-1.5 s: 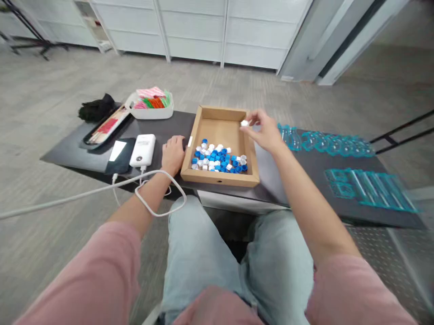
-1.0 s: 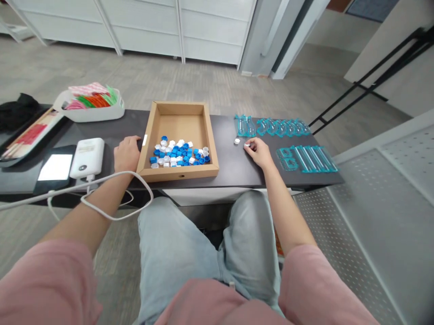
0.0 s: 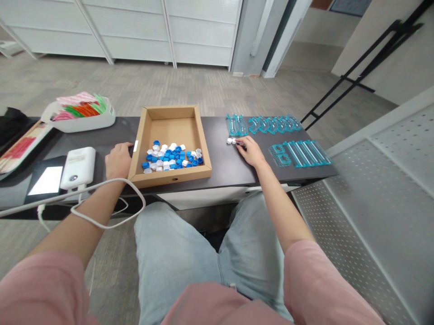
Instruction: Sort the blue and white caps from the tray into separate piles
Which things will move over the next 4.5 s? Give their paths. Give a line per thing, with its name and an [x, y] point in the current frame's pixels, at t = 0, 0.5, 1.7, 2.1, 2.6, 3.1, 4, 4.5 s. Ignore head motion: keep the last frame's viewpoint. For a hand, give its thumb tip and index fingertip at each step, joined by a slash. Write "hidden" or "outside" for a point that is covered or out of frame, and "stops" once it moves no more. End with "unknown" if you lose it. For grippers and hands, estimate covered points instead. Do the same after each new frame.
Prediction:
white cap: hidden hidden [251, 136] [241, 142] stops
right hand: [236, 146]/[234, 142] [239, 145]/[240, 138] [246, 138]/[251, 136] [243, 147]/[242, 138] [240, 148]/[241, 145] [241, 148]/[240, 146] [189, 156]/[187, 151] [182, 149]/[181, 146]

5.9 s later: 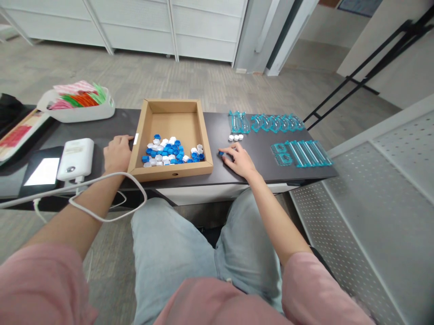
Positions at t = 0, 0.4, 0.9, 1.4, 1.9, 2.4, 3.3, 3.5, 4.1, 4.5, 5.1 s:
blue cap: [221, 154] [230, 164] stops
blue cap: hidden hidden hidden hidden [244, 154] [235, 162] hidden hidden [235, 162] stops
blue cap: hidden hidden hidden hidden hidden hidden hidden [181, 144] [218, 127] [244, 160] [240, 161]
right hand: [222, 158]/[217, 151] [228, 166]/[227, 164] [189, 150]/[187, 148] [175, 149]/[176, 147] [239, 156]/[241, 151] [236, 166]/[235, 158] [195, 148]/[192, 147] [185, 146]/[178, 145] [213, 129]/[218, 127] [241, 161]/[246, 161] [239, 163]/[243, 162]

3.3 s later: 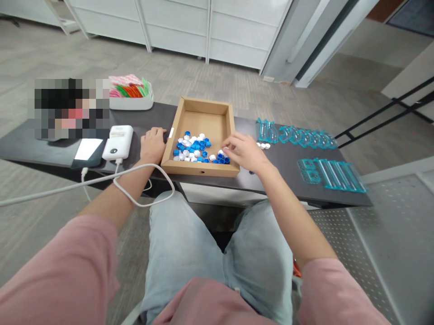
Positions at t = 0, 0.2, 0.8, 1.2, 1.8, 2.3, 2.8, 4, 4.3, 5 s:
blue cap: hidden [208, 144] [252, 133] [269, 170] [266, 171] [265, 171] hidden [266, 171] stops
right hand: [223, 150]/[220, 148] [211, 146]/[204, 144] [247, 135]/[250, 133] [266, 171]/[270, 171] [264, 172]/[267, 171] [264, 171]/[268, 171] [228, 145]/[228, 141] [266, 174]/[272, 173] [269, 176]/[272, 173] [274, 168]/[278, 168]

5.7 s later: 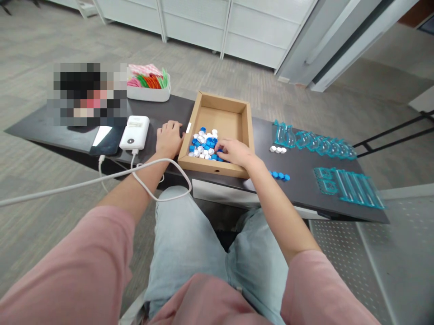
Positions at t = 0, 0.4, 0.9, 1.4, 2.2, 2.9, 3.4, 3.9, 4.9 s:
blue cap: [218, 151] [236, 141] [306, 176] [292, 179] stops
white cap: hidden hidden hidden hidden hidden [214, 135] [300, 144] [288, 151] [288, 151]
right hand: [219, 153]/[214, 153] [236, 144]/[229, 139] [301, 175]/[309, 175] [288, 183]/[294, 179] [266, 150]/[267, 149] [214, 139]/[213, 135] [294, 144]/[300, 145] [286, 156]/[288, 151] [241, 133]/[240, 129]

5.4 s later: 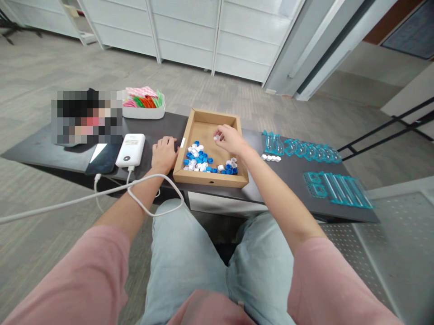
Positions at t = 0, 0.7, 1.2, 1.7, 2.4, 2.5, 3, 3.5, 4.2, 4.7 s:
white cap: [216, 137] [284, 163] stops
white cap: hidden hidden hidden hidden hidden hidden [203, 149] [217, 140] [288, 166] [285, 161]
right hand: [217, 141]/[212, 138] [280, 163]/[284, 164] [282, 165]/[282, 164] [284, 164]/[285, 161] [202, 149]/[198, 147] [202, 149]/[198, 149] [205, 149]/[201, 149] [214, 144]/[212, 141] [286, 169]/[286, 163] [286, 168]/[288, 158]

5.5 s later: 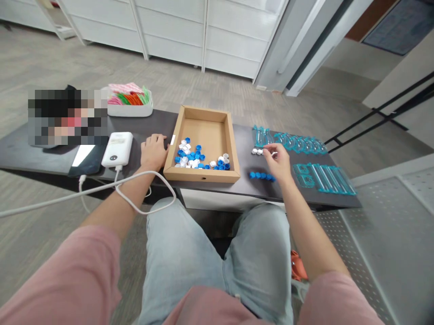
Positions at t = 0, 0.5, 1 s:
blue cap: hidden [201, 154] [272, 143]
right hand: [263, 150]/[262, 148] [201, 158]/[199, 157] [266, 152]/[268, 142]

